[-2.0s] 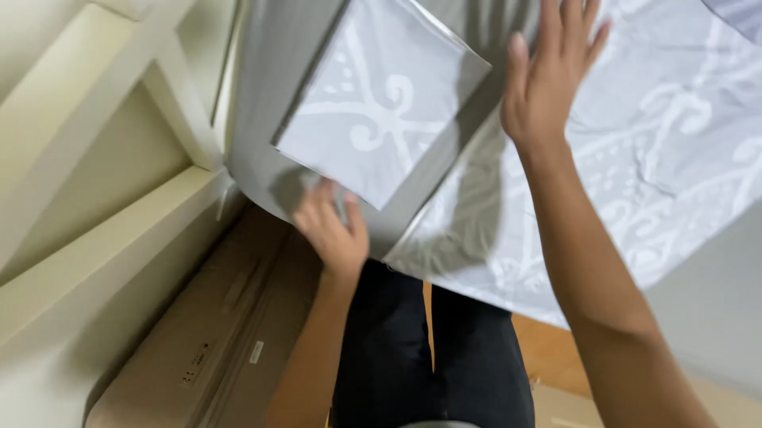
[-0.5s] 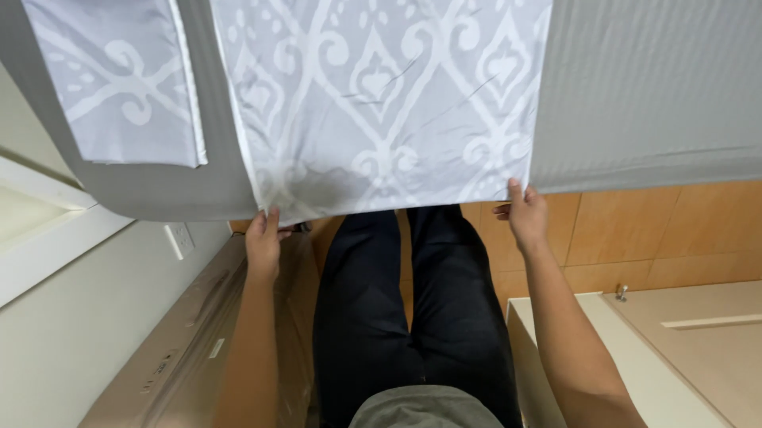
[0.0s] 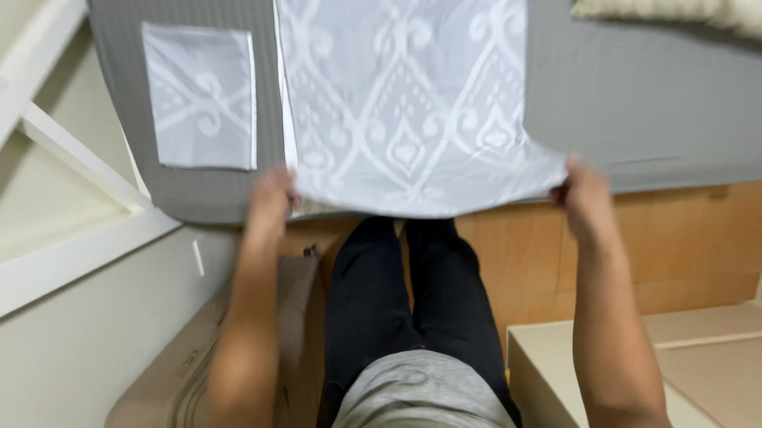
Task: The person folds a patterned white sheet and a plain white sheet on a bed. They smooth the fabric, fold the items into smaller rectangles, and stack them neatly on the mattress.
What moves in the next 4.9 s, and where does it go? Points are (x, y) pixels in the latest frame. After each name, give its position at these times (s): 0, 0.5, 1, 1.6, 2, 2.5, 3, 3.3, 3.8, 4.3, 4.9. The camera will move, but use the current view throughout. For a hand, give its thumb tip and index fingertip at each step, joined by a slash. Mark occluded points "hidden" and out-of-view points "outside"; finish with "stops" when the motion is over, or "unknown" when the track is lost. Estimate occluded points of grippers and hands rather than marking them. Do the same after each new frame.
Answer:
large grey-and-white patterned pillowcase: (407, 89) (402, 70) outside (391, 111) hidden (399, 103) (405, 172) (505, 234) (477, 274) outside hidden
left hand: (291, 173)/(294, 170) (258, 216)/(237, 193) outside (216, 129)/(229, 122) unknown
right hand: (574, 158)/(557, 176) (611, 223)/(594, 236) outside (626, 134)/(593, 132) unknown

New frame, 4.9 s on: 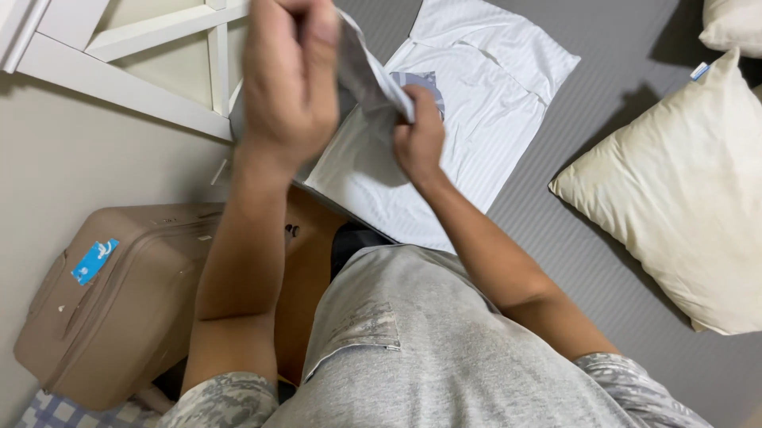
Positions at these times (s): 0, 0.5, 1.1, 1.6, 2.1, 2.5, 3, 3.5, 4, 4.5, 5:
large grey-and-white patterned pillowcase: (379, 86) (339, 87) (390, 71) (518, 127) (488, 144) (471, 151) (507, 145) (503, 155) (484, 130) (525, 139) (554, 139)
right hand: (407, 119)/(407, 93) (560, 136)/(560, 111) (608, 120)/(630, 100) (506, 163)/(556, 114) (507, 157)/(500, 176) (469, 170)/(462, 171) (582, 123)/(559, 131) (539, 138)/(517, 142) (509, 150)/(507, 142) (551, 94)/(536, 102) (622, 59)/(631, 57)

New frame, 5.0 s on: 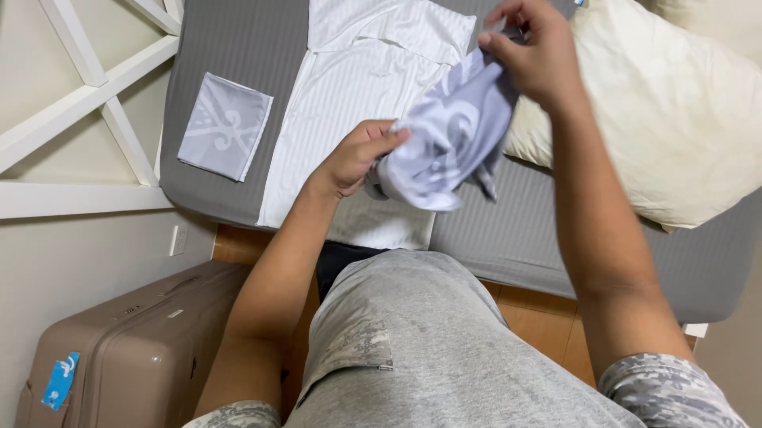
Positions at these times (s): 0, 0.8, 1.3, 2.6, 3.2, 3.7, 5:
large grey-and-white patterned pillowcase: (450, 137) (416, 120) (413, 118) (363, 141) (374, 154) (391, 163) (401, 129)
left hand: (403, 133)/(421, 137) (405, 126)/(412, 136) (390, 137)/(401, 134) outside/(36, 215) (79, 157)/(98, 196) (137, 161)/(130, 163) (19, 112)/(15, 113)
right hand: (483, 43)/(492, 36) (490, 79)/(488, 78) (492, 88)/(495, 84) (686, 91)/(691, 93) (638, 93)/(642, 92) (667, 114)/(668, 112) outside

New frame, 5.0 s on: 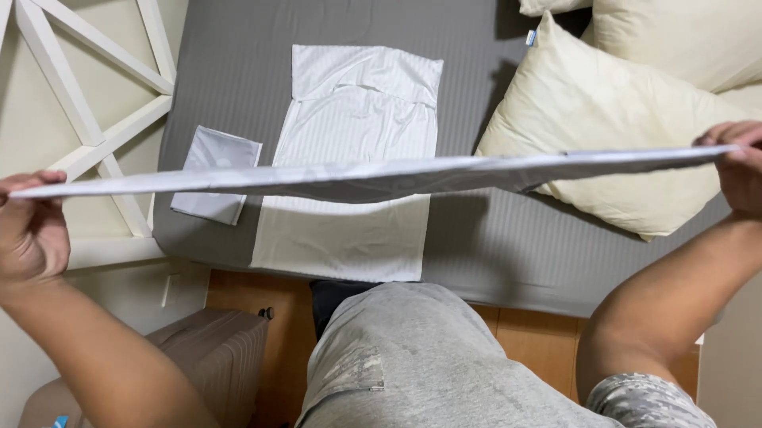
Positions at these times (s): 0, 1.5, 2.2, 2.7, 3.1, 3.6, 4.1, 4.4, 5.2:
large grey-and-white patterned pillowcase: (381, 178) (432, 188) (458, 243) (480, 284) (516, 278) (509, 271) (514, 235) (474, 228) (449, 227)
left hand: (36, 194)/(33, 195) (228, 127)/(226, 131) (465, 221)/(471, 214) (383, 207)/(383, 181) (480, 287)/(491, 260) (403, 231)/(419, 208) (310, 191)/(321, 182) (233, 127)/(250, 134) (450, 214)/(447, 210)
right hand: (727, 151)/(731, 161) (637, 176)/(639, 176) (600, 296)/(602, 290) (731, 364)/(728, 366) (735, 350)/(735, 356) (753, 333)/(758, 335) outside outside (470, 225)/(466, 218)

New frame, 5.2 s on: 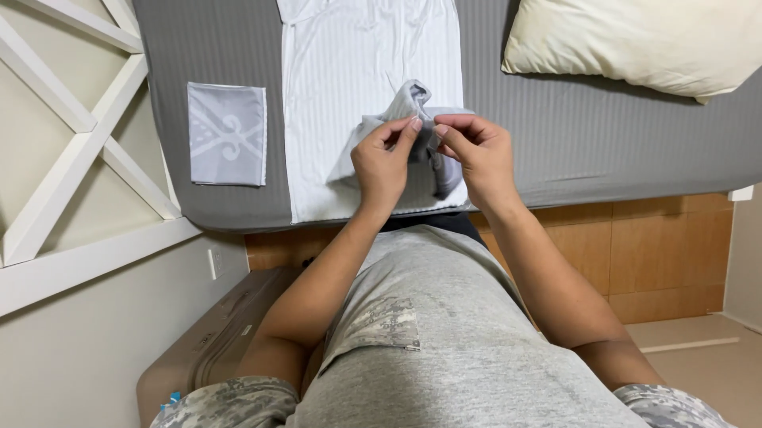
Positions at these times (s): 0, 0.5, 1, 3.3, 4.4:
large grey-and-white patterned pillowcase: (419, 137) (409, 140) (412, 162) (284, 104) (343, 47)
left hand: (416, 121)/(414, 117) (412, 142)/(413, 127) (412, 152)/(414, 135) outside outside
right hand: (442, 129)/(438, 121) (428, 136)/(425, 125) (428, 137)/(431, 129) (457, 147)/(471, 138) (591, 8)/outside

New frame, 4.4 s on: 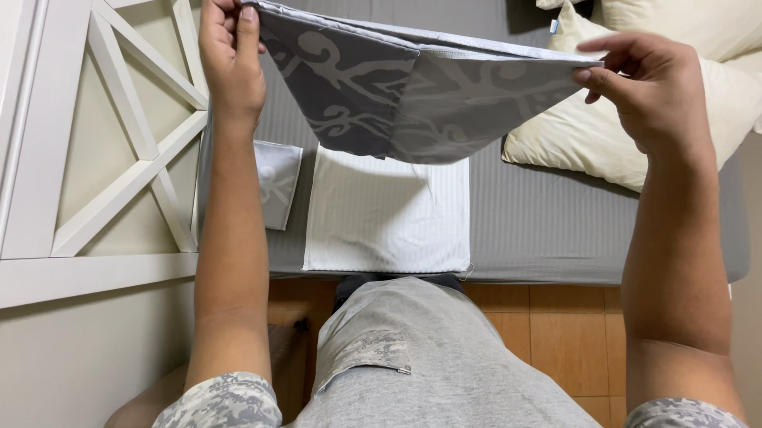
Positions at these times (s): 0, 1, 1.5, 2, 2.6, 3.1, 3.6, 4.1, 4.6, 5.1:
large grey-and-white patterned pillowcase: (405, 93) (404, 110) (417, 131) (416, 210) (410, 212) (393, 220) (391, 228) (392, 227) (393, 229) (399, 228)
left hand: (248, 9)/(252, 7) (267, 11)/(264, 27) (318, 143)/(318, 148) (356, 276)/(357, 274) (356, 298)/(359, 293) (354, 202)/(346, 202) (359, 190)/(356, 197) (357, 187)/(362, 191) (357, 186)/(356, 189) (363, 189)/(361, 185)
right hand: (581, 73)/(588, 48) (556, 53)/(561, 50) (548, 171)/(549, 169) (479, 282)/(475, 276) (471, 274)/(470, 278) (422, 198)/(426, 193) (368, 182)/(372, 183) (363, 186)/(367, 187) (399, 195)/(409, 195) (444, 194)/(453, 195)

